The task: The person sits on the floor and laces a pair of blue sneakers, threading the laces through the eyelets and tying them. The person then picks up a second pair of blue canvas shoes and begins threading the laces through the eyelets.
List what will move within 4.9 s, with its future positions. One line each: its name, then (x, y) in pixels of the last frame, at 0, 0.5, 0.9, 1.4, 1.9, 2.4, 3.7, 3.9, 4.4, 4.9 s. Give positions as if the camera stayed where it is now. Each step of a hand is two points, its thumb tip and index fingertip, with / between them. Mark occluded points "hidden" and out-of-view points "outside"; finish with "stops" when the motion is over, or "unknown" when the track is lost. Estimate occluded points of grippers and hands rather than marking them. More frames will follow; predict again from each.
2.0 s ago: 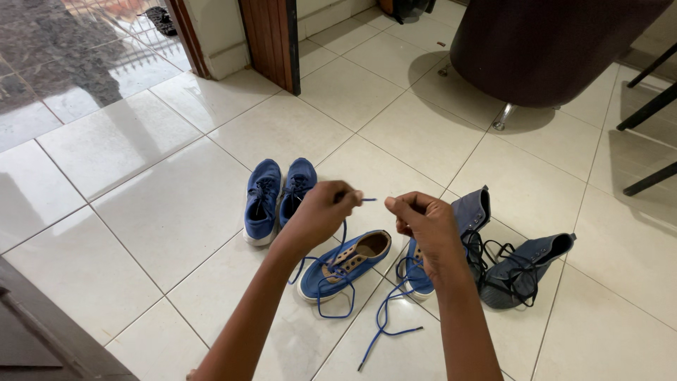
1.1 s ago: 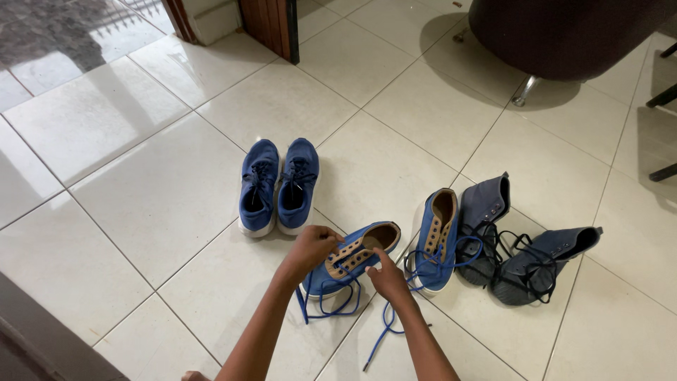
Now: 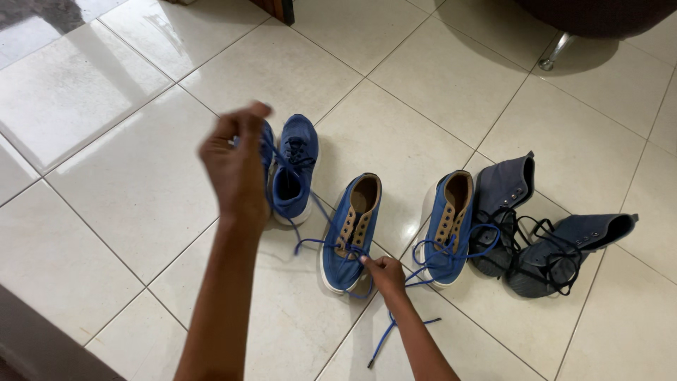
blue canvas shoe with tan trim: (352, 233) (348, 235) (348, 235) (354, 227) (357, 225) (358, 222) (356, 228) (357, 227) (365, 228) (363, 227)
blue shoelace: (324, 224) (302, 243) (316, 252) (290, 253) (302, 256) (314, 246) (311, 250) (310, 249) (316, 246) (317, 243)
left hand: (258, 113)/(267, 119) (263, 107)/(275, 124) (327, 187)/(320, 193) (338, 242)/(338, 242) (350, 247)/(347, 244) (346, 247)/(348, 243) (355, 252)/(355, 250) (352, 248)/(354, 249) (357, 252)/(362, 250) (355, 249)/(364, 244)
right hand: (362, 259)/(371, 272) (360, 206)/(357, 193) (370, 247)/(364, 236) (345, 253)/(372, 235) (355, 251)/(374, 238) (348, 230)/(376, 231) (364, 245)/(374, 243) (366, 246)/(369, 239) (373, 247)/(376, 239) (368, 244)/(374, 243)

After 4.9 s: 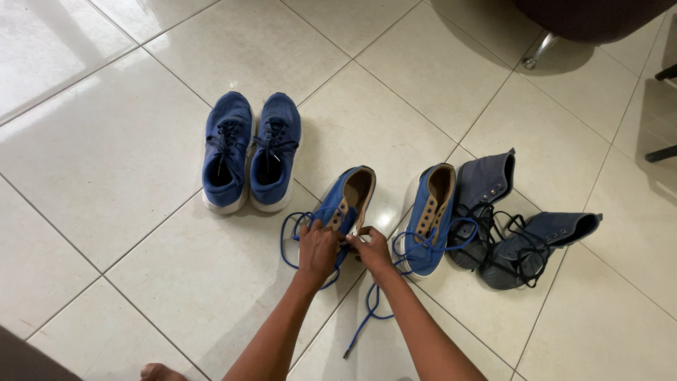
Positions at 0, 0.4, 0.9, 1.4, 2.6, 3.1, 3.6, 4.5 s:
blue canvas shoe with tan trim: (343, 218) (342, 223) (338, 227) (348, 258) stops
blue shoelace: (294, 233) (296, 238) (322, 246) (368, 231) outside hidden outside (659, 282)
left hand: (334, 241)/(343, 236) (335, 246)/(339, 230) (323, 251)/(315, 234) (323, 192)/(310, 173) unknown
right hand: (347, 236)/(353, 235) (347, 252)/(351, 249) (354, 232)/(359, 248) (424, 176)/(417, 193) unknown

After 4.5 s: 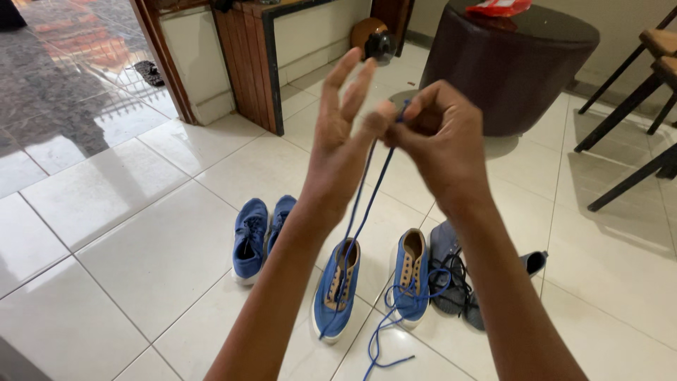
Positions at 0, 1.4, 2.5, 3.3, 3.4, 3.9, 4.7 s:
blue canvas shoe with tan trim: (336, 290) (337, 285) (355, 265) stops
blue shoelace: (370, 196) (387, 141) (392, 167) (390, 152) (391, 152) (396, 150) (390, 153)
left hand: (367, 117)/(347, 71) (335, 316)/(327, 292) (421, 42)/(421, 52) (435, 20)/(435, 16) (433, 23)/(432, 21) (439, 31)/(437, 28) (434, 19)/(433, 20)
right hand: (384, 119)/(406, 114) (440, 9)/(450, 29) (469, 32)/(448, 15) (447, 32)/(447, 30) (446, 34)/(449, 33) (457, 28)/(457, 33) (435, 36)/(439, 33)

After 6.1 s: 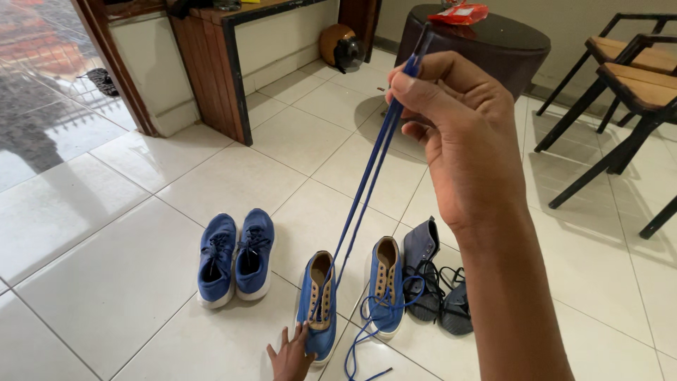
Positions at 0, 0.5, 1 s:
blue shoelace: (366, 185) (433, 186) (370, 215)
left hand: (312, 358)/(304, 322) (311, 359)/(306, 324) (330, 249)/(331, 238)
right hand: (404, 81)/(405, 82) (527, 44)/(534, 50) (403, 107)/(404, 107)

